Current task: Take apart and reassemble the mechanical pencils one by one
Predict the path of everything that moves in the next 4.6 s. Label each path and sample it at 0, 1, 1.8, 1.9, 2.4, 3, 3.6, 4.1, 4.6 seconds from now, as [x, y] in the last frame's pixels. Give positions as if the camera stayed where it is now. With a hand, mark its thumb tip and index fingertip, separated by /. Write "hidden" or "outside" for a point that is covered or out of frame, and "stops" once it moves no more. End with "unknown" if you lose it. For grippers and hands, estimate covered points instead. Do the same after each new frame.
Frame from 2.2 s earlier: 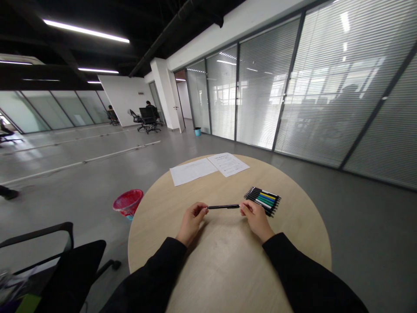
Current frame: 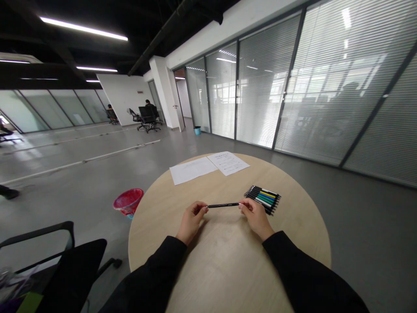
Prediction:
left hand: [209, 208]/[207, 208] [208, 208]/[207, 208] [209, 209]/[208, 209] [209, 209]/[208, 209] [210, 209]/[208, 209] [210, 209]/[209, 210] [211, 214]/[214, 218] [212, 213]/[210, 222] [210, 208]/[205, 221]
right hand: [240, 205]/[239, 205] [240, 204]/[239, 207] [241, 203]/[241, 210] [241, 203]/[241, 210] [240, 203]/[241, 210] [235, 208]/[235, 209] [237, 205]/[239, 214] stops

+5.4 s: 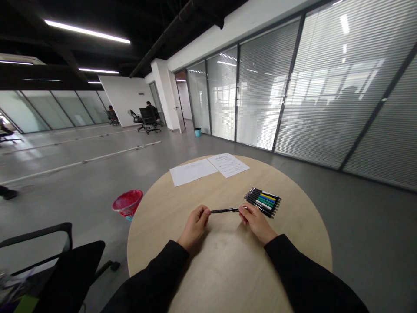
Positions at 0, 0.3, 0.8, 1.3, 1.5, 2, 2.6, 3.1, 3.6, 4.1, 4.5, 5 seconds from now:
left hand: [210, 209]/[209, 218] [207, 208]/[208, 219] [211, 211]/[209, 219] [210, 210]/[208, 222] [208, 209]/[210, 218] [211, 211]/[210, 216] [213, 214]/[211, 212] [209, 210]/[209, 214] [208, 209]/[207, 209] [209, 211]/[208, 212] [210, 211]/[207, 213] [211, 211]/[208, 209]
right hand: [239, 206]/[241, 217] [239, 207]/[241, 218] [238, 209]/[238, 216] [238, 210]/[237, 208] [239, 209]/[237, 208] stops

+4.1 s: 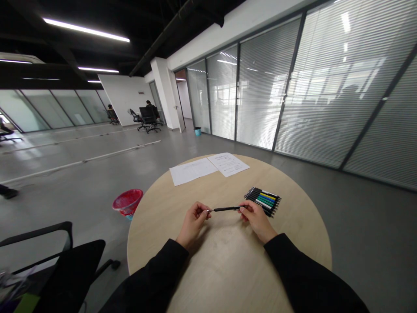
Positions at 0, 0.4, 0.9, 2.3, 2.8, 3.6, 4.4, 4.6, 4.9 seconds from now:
small metal pencil tip cone: [210, 210] [209, 210] [209, 209] [206, 208] [201, 206] [211, 216] stops
left hand: [209, 210]/[208, 211] [210, 210]/[207, 212] [211, 210]/[208, 209] [208, 208]/[206, 207] [204, 207]/[202, 205] [209, 220]/[213, 219] [211, 214]/[213, 211] [211, 212]/[212, 213] [209, 210]/[210, 212]
right hand: [239, 207]/[240, 207] [240, 207]/[240, 207] [240, 207]/[240, 207] [237, 217]/[233, 216] [238, 215]/[235, 214] [243, 213]/[239, 212] stops

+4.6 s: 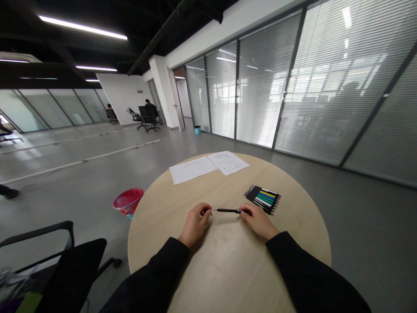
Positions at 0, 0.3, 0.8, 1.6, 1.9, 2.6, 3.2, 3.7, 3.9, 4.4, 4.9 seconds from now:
black mechanical pencil barrel: [231, 210] [231, 210] [233, 208] [234, 207] [233, 208] [231, 210] [232, 210] [247, 195] [245, 196] [239, 202] [230, 206]
thin pencil refill tube: hidden hidden hidden hidden hidden [214, 210] [214, 212] [215, 209] [218, 215] [218, 219] [218, 219]
tiny metal spring: hidden [211, 209] [207, 207] [211, 217] [212, 217] hidden hidden [212, 217] stops
left hand: [211, 211]/[212, 211] [209, 208]/[210, 210] [206, 208]/[206, 208] [209, 220]/[210, 221] [209, 220]/[209, 221] [212, 217]/[213, 212] [211, 214]/[213, 215] [206, 212]/[207, 215] [209, 217]/[210, 220] [208, 226]/[208, 227] [209, 222]/[209, 225]
right hand: [242, 213]/[238, 213] [242, 213]/[238, 212] [245, 210]/[241, 210] [245, 210]/[241, 209] [244, 210]/[241, 209] [243, 212]/[239, 212] [244, 211]/[240, 210] [259, 200]/[255, 197] [256, 202]/[252, 199] [250, 206]/[246, 205] [242, 206]/[238, 205]

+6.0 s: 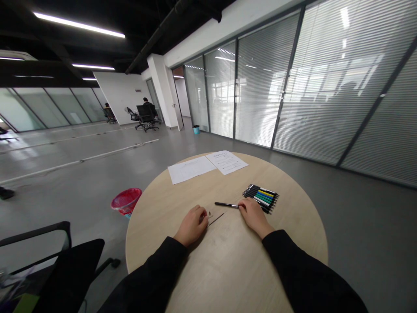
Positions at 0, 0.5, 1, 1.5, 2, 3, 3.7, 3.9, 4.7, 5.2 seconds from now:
thin pencil refill tube: [216, 219] [216, 219] [216, 219] [216, 219] [216, 219] [216, 219] [217, 219] [216, 220] [214, 213] [209, 209]
left hand: [207, 217]/[207, 220] [206, 221]/[207, 217] [211, 236]/[206, 210] [211, 234]/[206, 210] unknown
right hand: [241, 206]/[239, 209] [242, 211]/[240, 202] [238, 234]/[245, 211] [237, 233]/[245, 208] [237, 233]/[245, 208] [239, 210]/[236, 204] [242, 207]/[239, 210] [243, 208]/[239, 211] stops

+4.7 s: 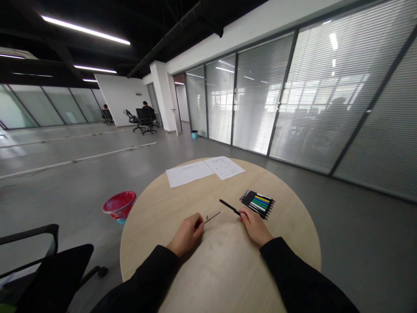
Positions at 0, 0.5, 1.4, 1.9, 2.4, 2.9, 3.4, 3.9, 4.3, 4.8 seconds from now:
black mechanical pencil barrel: [231, 208] [232, 209] [231, 210] [228, 214] stops
thin pencil refill tube: [212, 217] [207, 213] [206, 210] [211, 213] hidden hidden hidden hidden hidden hidden
left hand: [203, 224]/[202, 229] [199, 215]/[200, 215] [196, 213]/[197, 212] [206, 212]/[207, 213] [212, 211]/[211, 210] [212, 210]/[210, 209] [213, 212]/[212, 210] [208, 222]/[206, 224] [207, 220]/[208, 224] [207, 213]/[207, 215]
right hand: [242, 213]/[238, 216] [244, 212]/[239, 213] [243, 213]/[239, 214] [242, 215]/[237, 214] [236, 221]/[234, 219] stops

